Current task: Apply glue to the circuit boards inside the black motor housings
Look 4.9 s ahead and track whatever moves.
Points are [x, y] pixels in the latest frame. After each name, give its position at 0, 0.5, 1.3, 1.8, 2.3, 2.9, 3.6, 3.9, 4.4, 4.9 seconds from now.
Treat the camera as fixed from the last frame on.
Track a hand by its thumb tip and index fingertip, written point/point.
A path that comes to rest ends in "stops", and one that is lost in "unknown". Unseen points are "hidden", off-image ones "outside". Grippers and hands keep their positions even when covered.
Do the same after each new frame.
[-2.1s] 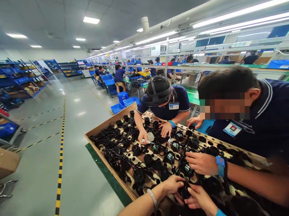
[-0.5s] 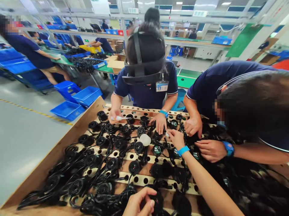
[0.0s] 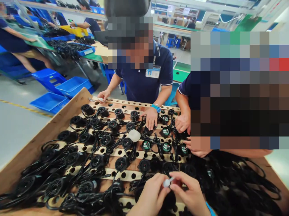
small white glue bottle: [168, 182] [153, 176] [180, 194] [218, 205] [233, 204] [242, 207] outside outside [248, 203] [223, 169]
left hand: [168, 187]/[171, 185] [160, 181]/[160, 177] [184, 208]/[184, 204] [187, 178]/[188, 179] [193, 161]/[189, 161] [205, 164]/[199, 159] [208, 158]/[201, 152] [208, 161]/[202, 156] [180, 172]/[184, 174] [188, 158]/[183, 150]
right hand: [170, 181]/[168, 178] [172, 153]/[165, 141] [186, 213]/[172, 193] outside/[211, 203] outside/[232, 205] outside/[241, 208] outside outside outside/[246, 206] [239, 178]/[220, 169]

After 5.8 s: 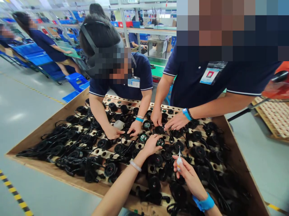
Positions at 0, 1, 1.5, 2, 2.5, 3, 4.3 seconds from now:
small white glue bottle: [179, 161] [173, 145] [177, 140] [178, 142] [175, 141] [171, 141] [171, 144]
left hand: [161, 148]/[162, 138] [154, 147]/[156, 145] stops
right hand: [179, 162]/[172, 156] [176, 146]/[174, 145] [180, 141]/[179, 139] [180, 142]/[180, 140] [171, 140]/[172, 140] [167, 141]/[168, 140] [167, 143]/[168, 141]

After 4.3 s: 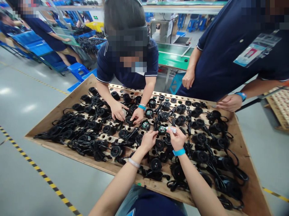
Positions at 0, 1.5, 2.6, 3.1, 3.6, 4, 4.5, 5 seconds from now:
small white glue bottle: [173, 130] [175, 130] [173, 130] [175, 129] [186, 130] [184, 133] [135, 116] [142, 112]
left hand: [156, 135]/[159, 132] [155, 135]/[159, 132] [156, 135]/[159, 132] [156, 135]/[159, 133] [156, 135]/[158, 132] [159, 136]/[160, 131] [139, 116]/[139, 115] [143, 114]/[142, 114]
right hand: [169, 129]/[170, 128] [172, 128]/[172, 128] [170, 128]/[170, 129] [171, 127]/[171, 128] [186, 128]/[185, 127] [184, 138]/[184, 130] [160, 129]/[161, 125] [173, 136]/[170, 135]

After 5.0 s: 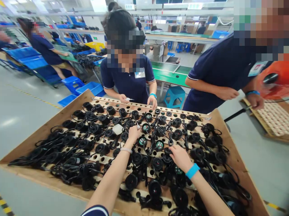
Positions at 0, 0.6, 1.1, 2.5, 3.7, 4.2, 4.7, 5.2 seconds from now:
round black housing cap: hidden [173, 146] [168, 142] [159, 143] [159, 143] [158, 143] [158, 145] [159, 146]
left hand: [140, 129]/[139, 129] [153, 151]/[157, 141] [154, 144]/[155, 144] [153, 143]/[154, 143] [152, 143]/[154, 142] [152, 143]/[154, 142] [154, 150]/[156, 144] [156, 145]/[157, 144]
right hand: [171, 153]/[169, 151] [176, 145]/[171, 139] [170, 140]/[167, 140] [162, 146]/[163, 139] [159, 145]/[159, 139] [159, 145]/[158, 139] [160, 147]/[158, 141] [160, 147]/[159, 141]

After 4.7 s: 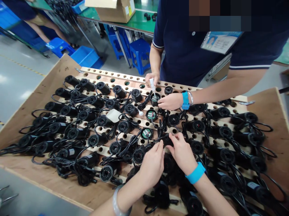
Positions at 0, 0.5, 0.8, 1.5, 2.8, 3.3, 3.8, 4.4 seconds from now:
left hand: [163, 151]/[165, 142] [165, 140]/[166, 138] [166, 139]/[166, 137] [165, 140]/[166, 139] [168, 139]/[166, 137] [169, 139]/[166, 136] [167, 139]/[165, 137] [152, 152]/[149, 141]
right hand: [170, 145]/[168, 135] [170, 144]/[169, 135] [169, 145]/[168, 135] [175, 146]/[169, 144] [170, 137]/[169, 139] [169, 136]/[168, 138] [167, 141]/[166, 141] [170, 141]/[167, 140]

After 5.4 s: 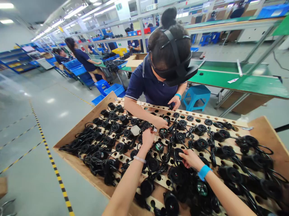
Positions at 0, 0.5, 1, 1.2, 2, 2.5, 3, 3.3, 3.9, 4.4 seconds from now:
small white glue bottle: [152, 131] [152, 145] [178, 150] [181, 150] [175, 140] [174, 141] [171, 145] [168, 145] stops
left hand: [154, 131]/[153, 128] [150, 145]/[152, 146] [161, 154]/[156, 142] [156, 151]/[157, 143] [158, 152]/[156, 143] [157, 153]/[155, 153] [159, 151]/[157, 143] [159, 151]/[157, 145] stops
right hand: [179, 154]/[177, 155] [179, 154]/[180, 157] [178, 153]/[173, 150] [184, 146]/[177, 148] [177, 138]/[176, 138] [171, 141]/[172, 139] [167, 146]/[169, 144] [164, 145]/[167, 143] stops

